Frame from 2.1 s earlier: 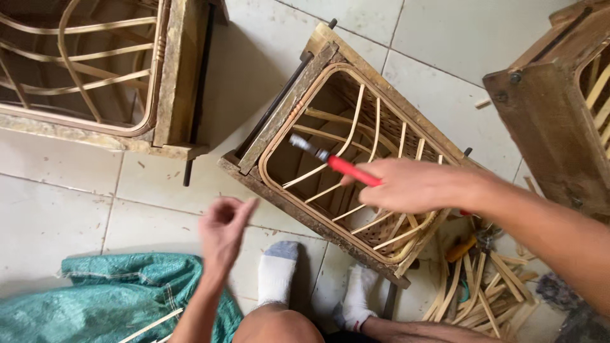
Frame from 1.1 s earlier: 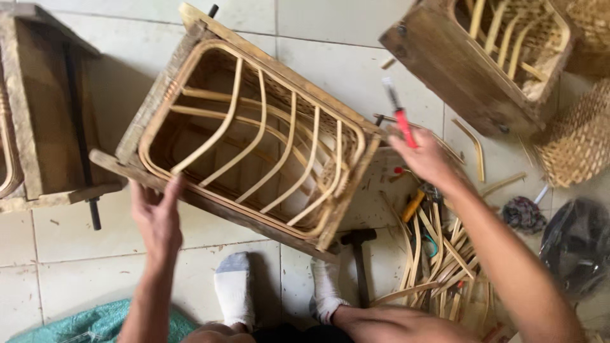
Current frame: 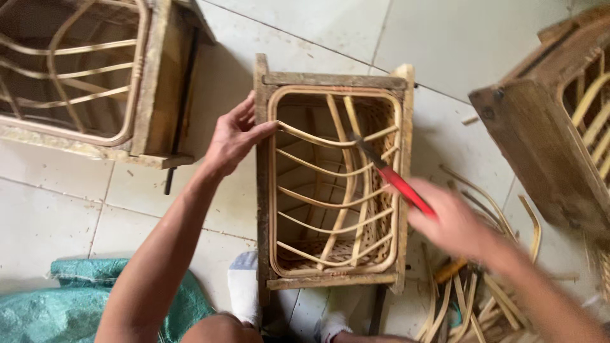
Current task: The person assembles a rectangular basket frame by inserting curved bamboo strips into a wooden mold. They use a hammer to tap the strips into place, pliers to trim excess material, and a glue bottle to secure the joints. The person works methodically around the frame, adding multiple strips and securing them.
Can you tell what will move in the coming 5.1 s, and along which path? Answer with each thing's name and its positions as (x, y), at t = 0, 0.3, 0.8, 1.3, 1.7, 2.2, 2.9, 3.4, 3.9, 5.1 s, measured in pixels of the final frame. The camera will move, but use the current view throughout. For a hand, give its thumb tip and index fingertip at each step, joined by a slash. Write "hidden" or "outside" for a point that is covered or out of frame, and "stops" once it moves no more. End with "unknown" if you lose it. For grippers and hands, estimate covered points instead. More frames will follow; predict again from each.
wooden mold with basket frame: (334, 181) (335, 176) (332, 175) (331, 173) (334, 173) (335, 179) (330, 182) (337, 170) stops
red-handled pliers: (393, 178) (316, 112) (309, 111) (292, 105) (337, 125) (451, 296) (427, 305) (411, 273) stops
hammer: (379, 307) (379, 307) (379, 307) (379, 307) (379, 307) (379, 307) (379, 307) (379, 307) (381, 290) (307, 291)
left hand: (273, 126)/(255, 90) (279, 126)/(262, 90) (281, 127)/(264, 91) (282, 129)/(261, 92) (279, 167)/(261, 126) (273, 255)/(257, 218) (270, 253)/(250, 215) (260, 224)/(246, 179) (264, 219)/(252, 184) (259, 255)/(250, 211)
right hand: (414, 215)/(391, 186) (356, 137)/(346, 129) (348, 142)/(345, 136) (347, 137)/(365, 142) (372, 161)/(383, 149) (437, 305)/(430, 301) (409, 301)/(401, 302) (398, 275)/(404, 277) (364, 293)/(383, 287) (341, 299)/(330, 271)

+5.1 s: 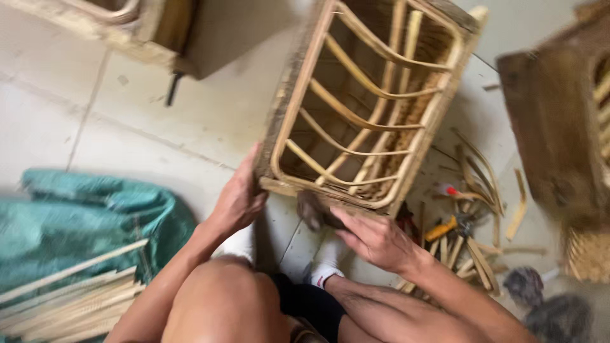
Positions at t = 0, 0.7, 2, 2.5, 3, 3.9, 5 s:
wooden mold with basket frame: (367, 100) (363, 111) (365, 106) (363, 104) (363, 104) (363, 113) (362, 114)
hammer: (326, 217) (381, 237) (334, 64) outside (347, 17) (400, 243) (445, 198)
left hand: (261, 191)/(257, 143) (257, 191)/(251, 140) (256, 192)/(250, 144) (253, 192)/(250, 144) (253, 194)/(250, 145) (275, 204)/(305, 189) (282, 208)/(300, 181)
right hand: (344, 239)/(337, 211) (372, 248)/(372, 222) (333, 84)/(329, 57) (345, 10)/(340, 18) (339, 49)/(331, 47) (384, 262)/(394, 241) (411, 209)/(414, 195)

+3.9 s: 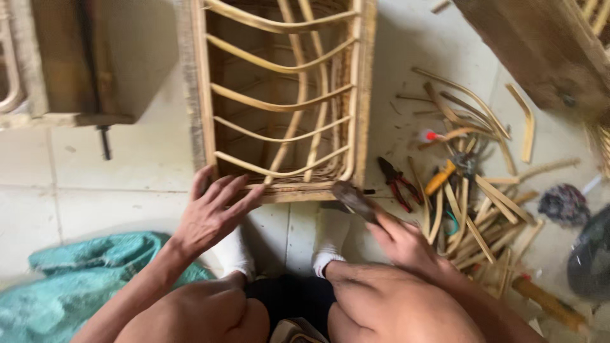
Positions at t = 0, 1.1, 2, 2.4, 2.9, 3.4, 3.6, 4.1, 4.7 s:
wooden mold with basket frame: (281, 86) (277, 87) (274, 73) (276, 75) (274, 74) (277, 78) (281, 78) (287, 72) (289, 74)
hammer: (364, 208) (382, 144) (401, 48) outside outside outside outside (219, 3) (277, 203)
left hand: (244, 207)/(262, 183) (252, 209)/(252, 177) (252, 205)/(250, 174) (252, 206)/(248, 174) (253, 207)/(247, 175) (206, 174)/(200, 155) (211, 173)/(202, 153) (198, 168)/(207, 158) (188, 201)/(191, 196)
right hand: (375, 229)/(378, 204) (385, 165)/(384, 149) (396, 79)/(387, 80) outside/(375, 8) outside/(376, 1) outside outside (259, 47)/(254, 58) (300, 216)/(289, 190)

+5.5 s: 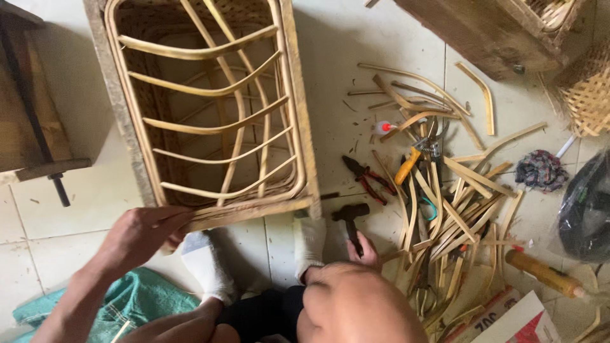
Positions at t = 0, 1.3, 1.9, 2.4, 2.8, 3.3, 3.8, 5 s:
wooden mold with basket frame: (208, 103) (223, 89) (226, 89) (225, 89) (231, 90) (234, 93) (217, 97) (206, 107)
red-handled pliers: (367, 178) (229, 187) (204, 184) (194, 187) (191, 193) (179, 188) (199, 204) (318, 125)
left hand: (184, 217)/(190, 214) (194, 216)/(165, 189) (197, 204)/(165, 184) (197, 206)/(164, 184) (197, 206)/(167, 184) (188, 198)/(168, 174) (177, 208)/(134, 191) (208, 232)/(207, 195)
right hand: (346, 239)/(354, 227) (242, 200)/(240, 185) (220, 190)/(219, 179) (215, 187)/(216, 178) (227, 192)/(250, 179) (219, 196)/(242, 185) (240, 213)/(257, 200) (335, 145)/(341, 110)

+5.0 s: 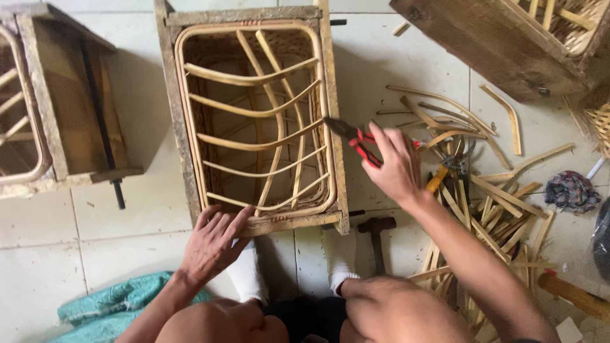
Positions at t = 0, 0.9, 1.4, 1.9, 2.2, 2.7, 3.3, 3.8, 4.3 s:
wooden mold with basket frame: (254, 122) (255, 127) (246, 126) (253, 130) (263, 125) (266, 120) stops
red-handled pliers: (356, 139) (360, 153) (361, 162) stops
glue bottle with red cap: (410, 142) (410, 142) (413, 148) (388, 59) (303, 17) (261, 11) (246, 15) (257, 7) (273, 16)
left hand: (246, 238)/(249, 203) (247, 239)/(240, 202) (222, 231)/(194, 210) (196, 92)/(152, 65) (199, 91)/(168, 68) (202, 85)/(172, 59) stops
right hand: (367, 160)/(375, 127) (351, 176)/(358, 158) (395, 147)/(416, 136) (396, 83)/(376, 71) (326, 25)/(304, 37) (278, 40)/(273, 10) (270, 38)/(268, 13) (284, 33)/(284, 7) (292, 41)/(295, 19)

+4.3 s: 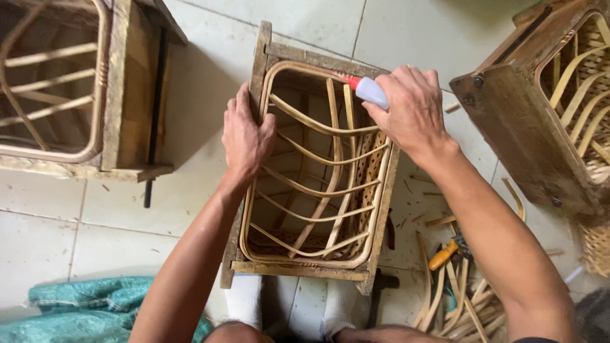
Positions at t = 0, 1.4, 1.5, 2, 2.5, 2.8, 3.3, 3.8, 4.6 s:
wooden mold with basket frame: (316, 164) (313, 170) (313, 170) (308, 173) (307, 172) (306, 171) (304, 170) stops
glue bottle with red cap: (370, 91) (411, 105) (416, 110) (395, 173) (395, 167) (389, 208) (386, 224) (379, 249) (370, 282)
left hand: (269, 117)/(246, 81) (264, 119)/(244, 84) (263, 119)/(244, 85) (264, 116)/(245, 86) (261, 116)/(244, 85) (260, 117)/(243, 88) (261, 115)/(246, 87) (265, 113)/(243, 89) (238, 182)/(233, 158)
right hand: (366, 106)/(377, 89) (409, 115)/(419, 101) (411, 119)/(423, 106) (400, 173)/(389, 177) (404, 165)/(390, 174) (398, 208)/(385, 212) (393, 225)/(380, 229) (387, 248)/(374, 254) (374, 283)/(364, 288)

